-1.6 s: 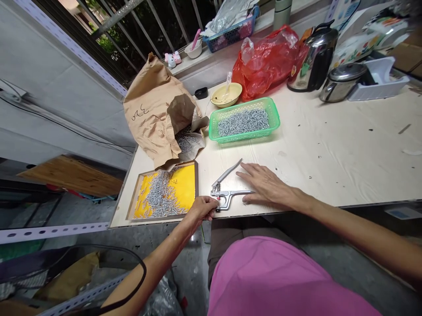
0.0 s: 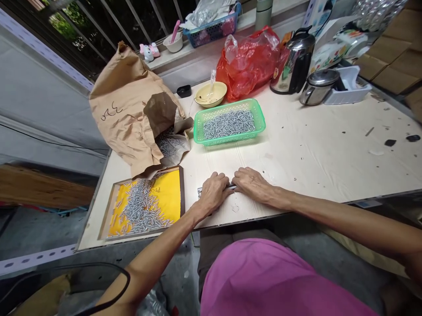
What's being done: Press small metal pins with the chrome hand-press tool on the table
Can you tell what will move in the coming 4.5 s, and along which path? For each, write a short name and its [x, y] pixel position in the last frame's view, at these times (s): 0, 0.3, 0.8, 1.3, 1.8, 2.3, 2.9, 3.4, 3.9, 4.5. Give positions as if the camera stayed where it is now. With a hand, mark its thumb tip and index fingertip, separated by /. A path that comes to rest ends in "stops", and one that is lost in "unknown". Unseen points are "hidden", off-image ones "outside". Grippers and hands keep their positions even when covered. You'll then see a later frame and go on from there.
chrome hand-press tool: [223, 188] [224, 188] [213, 201] [214, 192] [215, 192] [214, 197] [211, 207] [212, 196] [217, 197] [221, 194]
small metal pin: hidden hidden hidden hidden hidden hidden hidden hidden [179, 203] [212, 207]
left hand: [235, 190]/[228, 188] [234, 189]/[228, 184] [251, 213]/[244, 195] [247, 213]/[246, 201] [238, 210]/[244, 199] [242, 210]/[247, 201] [199, 215]/[204, 209] [151, 201]/[154, 204] [179, 204]/[179, 205] [216, 203]/[211, 209]
right hand: [234, 188]/[237, 186] [234, 188]/[233, 181] [214, 197]/[210, 197] unknown

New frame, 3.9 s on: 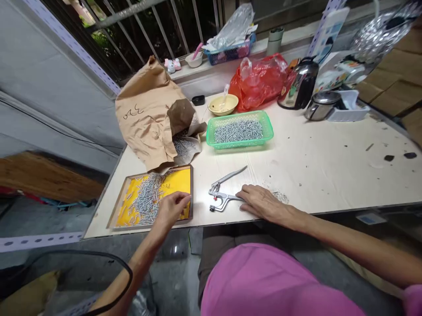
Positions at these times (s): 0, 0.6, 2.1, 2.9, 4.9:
chrome hand-press tool: [225, 195] [230, 193] [233, 191] [240, 186] [230, 201]
small metal pin: [190, 196] [220, 204] hidden hidden hidden
left hand: [191, 196]/[190, 199] [224, 199]/[219, 205] [229, 199]/[226, 189] [243, 191]/[239, 189] [256, 250]/[256, 242]
right hand: [243, 204]/[242, 201] [249, 195]/[249, 199] [243, 196]/[241, 184] [247, 188]/[251, 189] unknown

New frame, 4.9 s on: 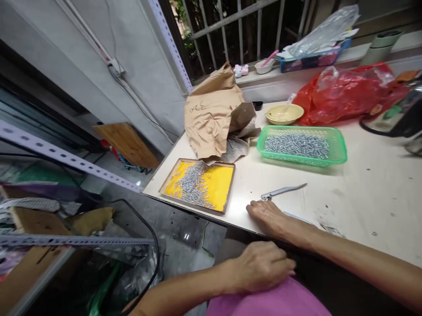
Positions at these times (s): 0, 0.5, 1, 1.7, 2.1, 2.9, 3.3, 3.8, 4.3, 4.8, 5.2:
chrome hand-press tool: [278, 205] [278, 205] [280, 204] [286, 204] [286, 208] [288, 207] [297, 206] [295, 199] [281, 203] [276, 204] [276, 204]
small metal pin: hidden hidden [253, 201] [265, 211] [267, 216] [268, 215] hidden hidden hidden hidden hidden
left hand: [290, 270]/[290, 262] [204, 185]/[204, 188] [252, 200]/[250, 202] [270, 209]/[263, 213] [275, 215]/[266, 220] [272, 211]/[268, 212] [293, 216]/[299, 198] [299, 205]/[293, 204] [306, 228]/[310, 221] [290, 247]/[294, 242] [202, 179]/[204, 178]

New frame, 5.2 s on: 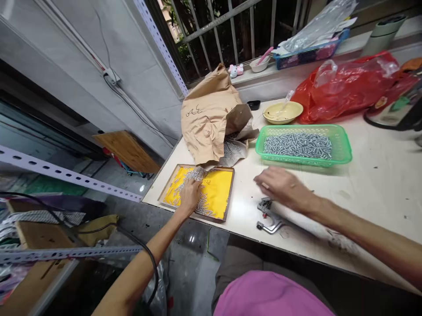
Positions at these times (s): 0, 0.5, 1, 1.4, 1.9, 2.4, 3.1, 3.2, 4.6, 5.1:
chrome hand-press tool: [275, 218] [274, 216] [278, 214] [280, 212] [281, 211] [281, 212] [293, 213] [294, 213] [274, 205] [271, 212]
small metal pin: hidden hidden [224, 187] [264, 213] [264, 216] [264, 219] hidden hidden hidden hidden
left hand: [201, 185]/[203, 185] [202, 187]/[204, 190] [227, 186]/[225, 186] [268, 211]/[262, 215] [268, 216]/[263, 220] [267, 218]/[263, 221] [289, 223]/[299, 201] [289, 224]/[299, 201] [304, 243]/[315, 240] [204, 186]/[205, 187]
right hand: [261, 183]/[259, 184] [290, 194]/[283, 188] [307, 233]/[300, 228] [311, 229]/[303, 228] [312, 230]/[306, 232] [300, 228]/[293, 194] [306, 232]/[300, 202] [312, 234]/[304, 204] [264, 213]/[265, 214] [256, 190]/[255, 193]

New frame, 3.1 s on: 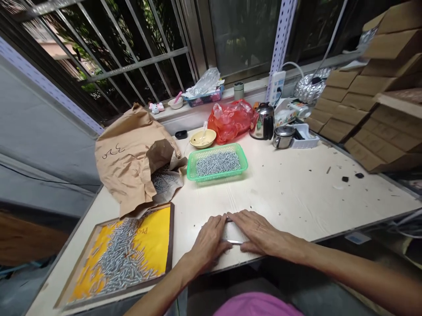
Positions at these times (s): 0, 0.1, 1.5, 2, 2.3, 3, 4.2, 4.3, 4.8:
chrome hand-press tool: [228, 233] [229, 234] [211, 234] [209, 244] [209, 244] [216, 237] stops
left hand: [231, 244]/[231, 218] [231, 245]/[231, 218] [242, 261]/[249, 252] [136, 249]/[139, 248] [136, 249]/[138, 257] [209, 240]/[206, 247] [208, 246]/[205, 255] stops
right hand: [243, 246]/[230, 220] [247, 246]/[234, 220] [208, 246]/[210, 246] [192, 227]/[194, 229] [194, 181]/[189, 175] [233, 239]/[236, 242] [240, 240]/[238, 246] [236, 240]/[236, 240] [235, 244]/[220, 211]

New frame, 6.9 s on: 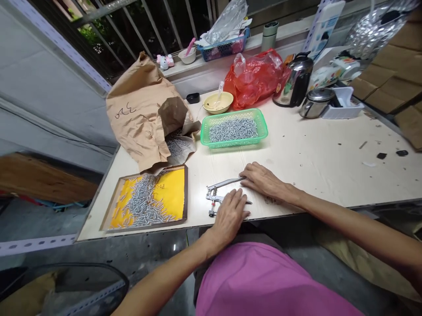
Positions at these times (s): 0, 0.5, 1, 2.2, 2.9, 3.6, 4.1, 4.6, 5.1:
chrome hand-press tool: [222, 196] [222, 200] [220, 203] [220, 204] [223, 201] [223, 203] [223, 201] [231, 198] [231, 196]
small metal pin: hidden hidden hidden [170, 199] [212, 209] [212, 213] [212, 213] hidden hidden
left hand: [247, 211]/[249, 197] [254, 221]/[253, 206] [256, 229]/[252, 212] [171, 200]/[173, 202] [214, 207]/[212, 211] [214, 210]/[211, 218] [213, 209]/[210, 215] [234, 208]/[238, 189] [242, 199]/[237, 197]
right hand: [240, 182]/[241, 180] [221, 192]/[221, 192] [202, 212]/[204, 215] [239, 205]/[234, 203] [240, 207]/[236, 206] [237, 209]/[230, 180] [237, 205]/[236, 193] [246, 210]/[237, 186] [244, 198]/[242, 196]

